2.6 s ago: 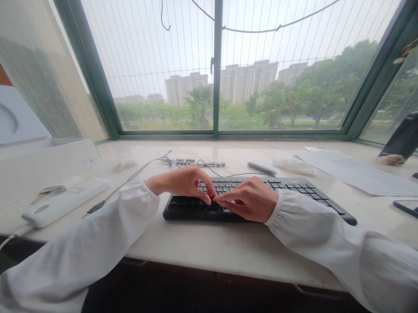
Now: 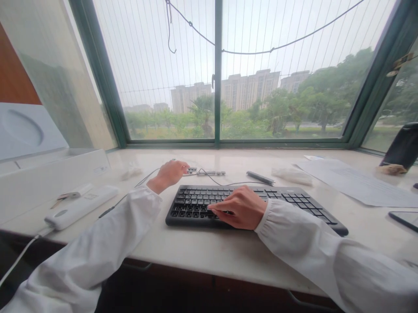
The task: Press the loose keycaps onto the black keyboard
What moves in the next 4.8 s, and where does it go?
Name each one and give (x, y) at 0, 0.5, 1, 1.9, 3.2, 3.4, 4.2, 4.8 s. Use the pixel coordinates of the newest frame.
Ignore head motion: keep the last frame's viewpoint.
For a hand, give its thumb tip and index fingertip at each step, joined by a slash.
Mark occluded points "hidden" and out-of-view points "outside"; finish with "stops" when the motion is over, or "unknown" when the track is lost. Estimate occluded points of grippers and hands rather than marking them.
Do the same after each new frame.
black keycap: hidden hidden hidden (202, 181) (204, 205) (204, 205) (204, 199) (204, 195)
left hand: (186, 168)/(189, 168) (188, 166)/(190, 169) (195, 168)/(196, 168) (202, 185)/(204, 181) (202, 209)/(206, 207) (203, 209)/(205, 206) (204, 203)/(204, 200) (203, 198)/(204, 196)
right hand: (216, 209)/(210, 211) (218, 206)/(212, 206) (221, 204)/(216, 205) (222, 202)/(216, 202) (218, 209)/(215, 210) stops

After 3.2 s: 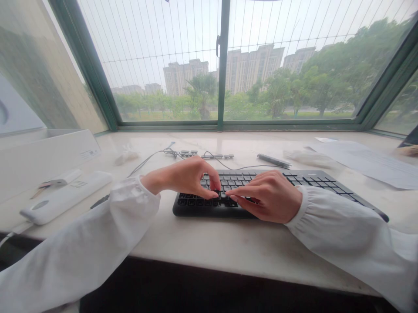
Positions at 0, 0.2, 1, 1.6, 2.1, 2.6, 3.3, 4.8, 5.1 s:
black keycap: (217, 192) (217, 192) (216, 185) (215, 181) (211, 165) (212, 163) (214, 169) (214, 193) (215, 194)
left hand: (216, 197)/(219, 194) (217, 197)/(219, 194) (217, 190)/(217, 187) (216, 185)/(216, 182) (213, 168)/(211, 166) (212, 166)/(211, 164) (216, 172)/(214, 170) (218, 198)/(221, 197) (219, 196)/(221, 196)
right hand: (236, 196)/(230, 198) (235, 196)/(230, 198) (235, 196)/(227, 198) (235, 196)/(228, 197) (234, 196)/(227, 197) (230, 193)/(220, 184) (234, 182)/(227, 177) (231, 192)/(225, 190) (231, 193)/(224, 191)

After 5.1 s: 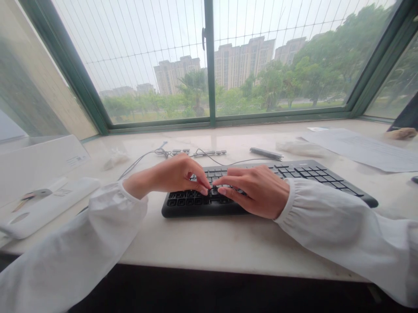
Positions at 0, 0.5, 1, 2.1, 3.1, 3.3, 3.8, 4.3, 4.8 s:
left hand: (208, 194)/(211, 194) (207, 195)/(207, 191) (207, 197)/(206, 194) (208, 195)/(192, 174) (176, 152)/(167, 155) (172, 153)/(167, 155) (180, 146)/(179, 149) (188, 151)/(188, 151) (187, 138)/(184, 137)
right hand: (220, 189)/(215, 188) (221, 197)/(210, 192) (220, 198)/(209, 193) (217, 195)/(217, 199) (235, 159)/(232, 165) (235, 162)/(230, 163) (242, 162)/(234, 162) (240, 165)/(235, 166) (240, 165)/(234, 166)

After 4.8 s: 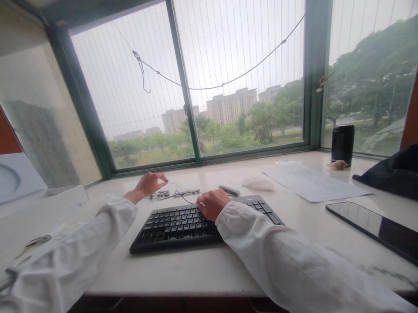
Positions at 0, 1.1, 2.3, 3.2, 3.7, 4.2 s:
black keycap: (167, 182) (166, 215) (161, 228) stops
left hand: (167, 183)/(166, 182) (165, 223)/(170, 214) (159, 234)/(165, 230) stops
right hand: (199, 204)/(198, 205) (185, 214)/(185, 214) (182, 221)/(180, 223) (179, 229)/(174, 231) (178, 230)/(173, 232) (177, 233)/(170, 234)

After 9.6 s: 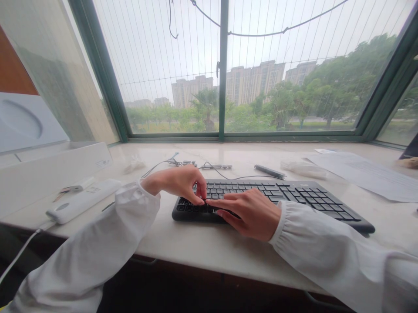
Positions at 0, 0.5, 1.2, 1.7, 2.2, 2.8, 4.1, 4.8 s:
black keycap: (205, 203) (205, 202) (204, 202) (206, 202) (207, 200) (206, 200) (200, 195) (200, 195)
left hand: (203, 205)/(203, 201) (203, 203)/(203, 201) (201, 203)/(203, 201) (203, 204)/(203, 200) (204, 204)/(203, 202) (206, 199)/(203, 195) (207, 187)/(190, 178) (179, 162)/(181, 163)
right hand: (222, 212)/(207, 203) (221, 212)/(207, 203) (221, 213)/(206, 203) (221, 212)/(207, 203) (220, 209)/(206, 201) (219, 207)/(205, 200) (213, 209)/(214, 204) (212, 209)/(207, 207)

